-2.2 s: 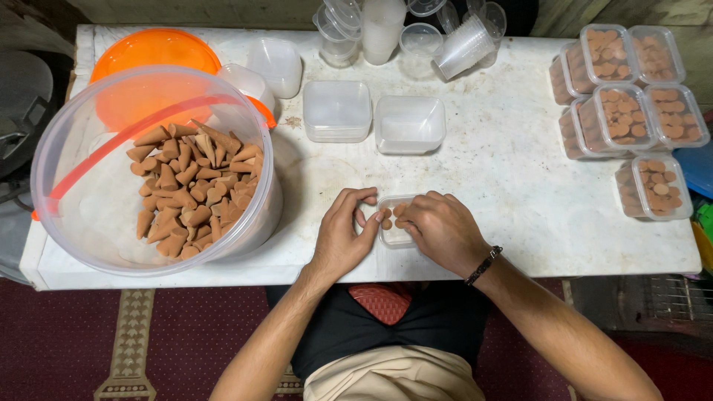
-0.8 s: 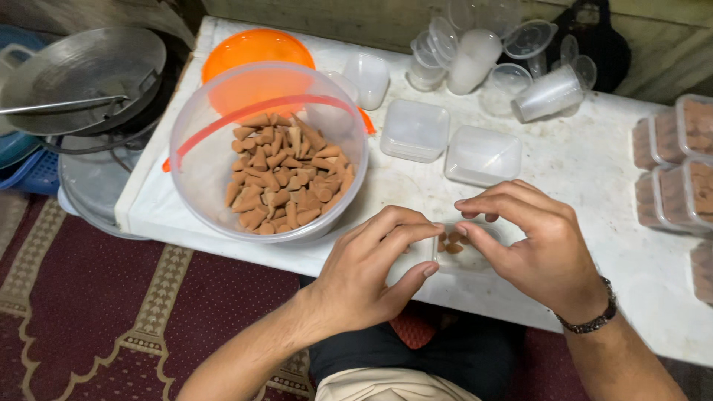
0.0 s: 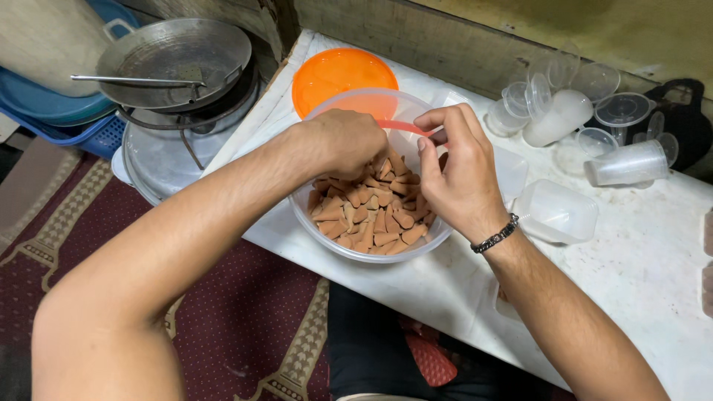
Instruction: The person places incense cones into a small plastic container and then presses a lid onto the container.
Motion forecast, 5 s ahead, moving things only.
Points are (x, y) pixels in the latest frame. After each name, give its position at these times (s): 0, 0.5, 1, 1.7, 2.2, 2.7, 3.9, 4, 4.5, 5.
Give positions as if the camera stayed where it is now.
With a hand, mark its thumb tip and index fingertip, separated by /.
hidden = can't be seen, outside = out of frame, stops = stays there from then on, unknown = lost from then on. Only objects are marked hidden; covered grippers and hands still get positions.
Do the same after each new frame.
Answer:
brown incense cone: hidden hidden (371, 142) (388, 157) (386, 168) (404, 147) (618, 237) (608, 266) (557, 287) (521, 302)
brown incense cone: hidden hidden hidden hidden hidden hidden (579, 260) (576, 264) (522, 264) (525, 273)
left hand: (358, 169)/(369, 171) (358, 170)/(364, 168) (377, 157)/(376, 154) (383, 160)/(412, 105) (382, 168)/(413, 120) (355, 192)/(354, 175) (562, 262)/(528, 255) (547, 263)/(537, 262) (502, 267)/(500, 268) (507, 275)/(503, 276)
right hand: (429, 139)/(421, 123) (429, 143)/(423, 125) (427, 145)/(420, 125) (401, 162)/(391, 145) (395, 169)/(386, 160) (418, 154)/(420, 143) (628, 252)/(641, 244) (622, 279)/(631, 271) (531, 308)/(534, 319) (531, 309)/(526, 306)

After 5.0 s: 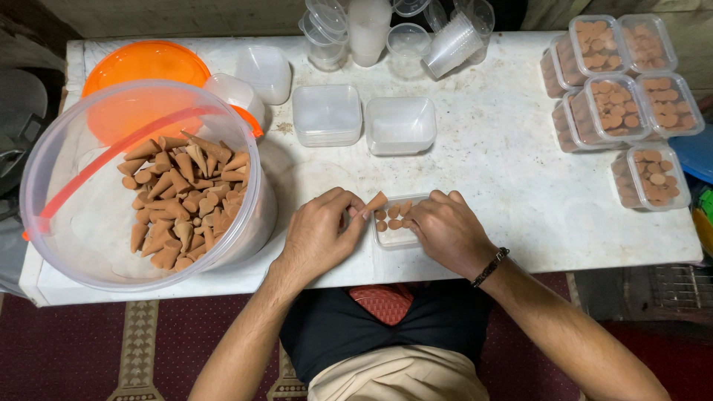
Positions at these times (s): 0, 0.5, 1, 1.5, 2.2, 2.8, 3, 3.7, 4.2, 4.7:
brown incense cone: (375, 203) (419, 210) (437, 203) (425, 222) (386, 238) (379, 238) (379, 238) hidden hidden hidden
left hand: (361, 212)/(361, 214) (401, 221)/(410, 216) (383, 216)/(390, 210) (377, 219)/(383, 212) (366, 217)/(371, 210) (365, 218)/(371, 212) (361, 233)/(364, 224) (78, 167)/(94, 152) (46, 150)/(12, 82) (35, 148)/outside
right hand: (414, 226)/(411, 225) (416, 225)/(422, 197) (450, 211)/(442, 201) (434, 220)/(434, 225) (387, 239)/(392, 240) (394, 234)/(393, 237) (394, 220)/(384, 214) (180, 204)/(173, 201) (191, 214)/(186, 208) (181, 207)/(182, 196)

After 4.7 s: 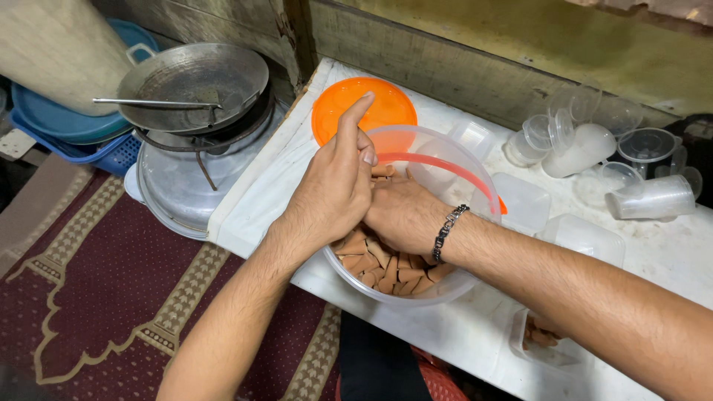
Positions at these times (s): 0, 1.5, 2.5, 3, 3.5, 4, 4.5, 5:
brown incense cone: hidden (585, 354) (580, 355) (577, 355) (586, 356) (579, 353) (580, 353) (609, 363)
left hand: (359, 152)/(369, 98) (548, 379)/(584, 310) (551, 381)/(583, 310) (550, 380)/(583, 309) (555, 382)/(584, 304) (552, 382)/(584, 303) (550, 381)/(581, 304) (562, 387)/(608, 312)
right hand: (373, 225)/(380, 217) (581, 354)/(578, 354) (582, 357)/(589, 352) (571, 352)/(572, 349) (574, 352)/(580, 349) (568, 351)/(574, 348) (573, 357)/(580, 348) (615, 363)/(623, 349)

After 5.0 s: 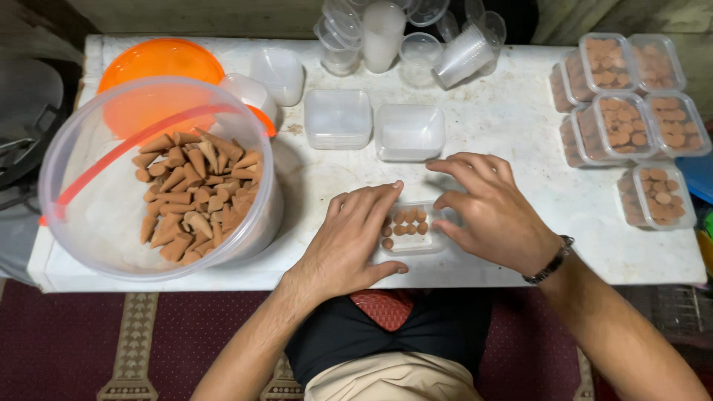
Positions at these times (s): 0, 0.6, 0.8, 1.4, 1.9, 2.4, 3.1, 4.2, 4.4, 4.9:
brown incense cone: hidden hidden hidden hidden hidden (178, 173) (417, 220) (400, 244) stops
left hand: (399, 266)/(403, 184) (99, 199)/(114, 165) (93, 189)/(114, 154) (183, 181)/(194, 175) (191, 168)/(195, 175) (179, 182)/(168, 163) (410, 218)/(422, 212) (378, 219)/(381, 205) stops
right hand: (440, 224)/(442, 209) (197, 181)/(187, 176) (150, 144)/(144, 145) (189, 126)/(170, 113) (187, 132)/(172, 116) (192, 114)/(176, 98) (423, 241)/(429, 225) (404, 243)/(404, 242) stops

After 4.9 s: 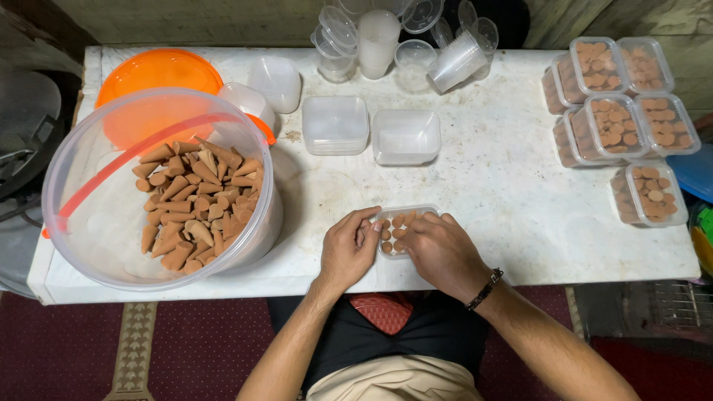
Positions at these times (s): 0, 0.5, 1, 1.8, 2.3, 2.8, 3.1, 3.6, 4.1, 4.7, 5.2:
brown incense cone: hidden hidden hidden hidden hidden hidden hidden hidden (263, 201) (430, 225) (413, 245)
left hand: (377, 224)/(380, 210) (377, 224)/(380, 210) (377, 224)/(380, 210) (204, 275)/(203, 246) (136, 198)/(151, 184) (173, 146)/(177, 142) (183, 146)/(186, 150) (168, 153)/(165, 156) (245, 226)/(232, 219) (422, 237)/(416, 214) (388, 221)/(386, 201)
right hand: (400, 246)/(403, 247) (403, 249)/(403, 251) (405, 248)/(405, 249) (245, 223)/(231, 206) (184, 142)/(150, 122) (197, 137)/(170, 102) (200, 136)/(172, 94) (203, 135)/(174, 92) (319, 158)/(317, 129) (450, 227)/(439, 220) (424, 244)/(425, 247)

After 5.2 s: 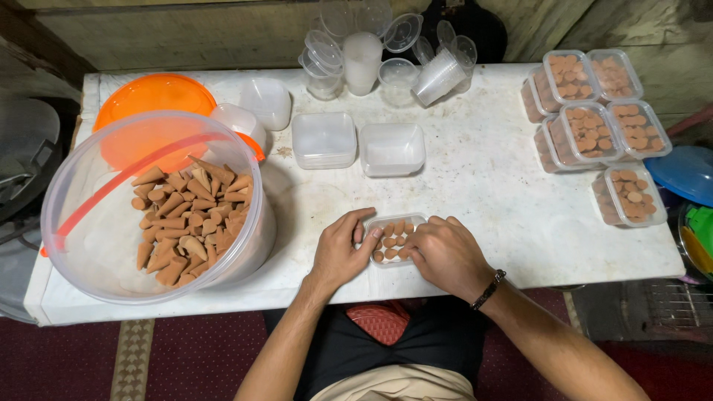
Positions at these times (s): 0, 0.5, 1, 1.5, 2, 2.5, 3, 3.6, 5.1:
left hand: (377, 230)/(374, 211) (378, 232)/(376, 213) (378, 231)/(376, 214) (377, 230)/(375, 212) (357, 258)/(353, 235) (102, 252)/(112, 227) (173, 231)/(173, 222) (206, 223)/(203, 212) (222, 225)/(202, 210)
right hand: (414, 252)/(414, 255) (417, 252)/(419, 259) (416, 253)/(418, 257) (420, 248)/(418, 252) (387, 230)/(383, 214) (172, 188)/(142, 174) (172, 170)/(145, 148) (180, 170)/(158, 142) (183, 169)/(160, 140)

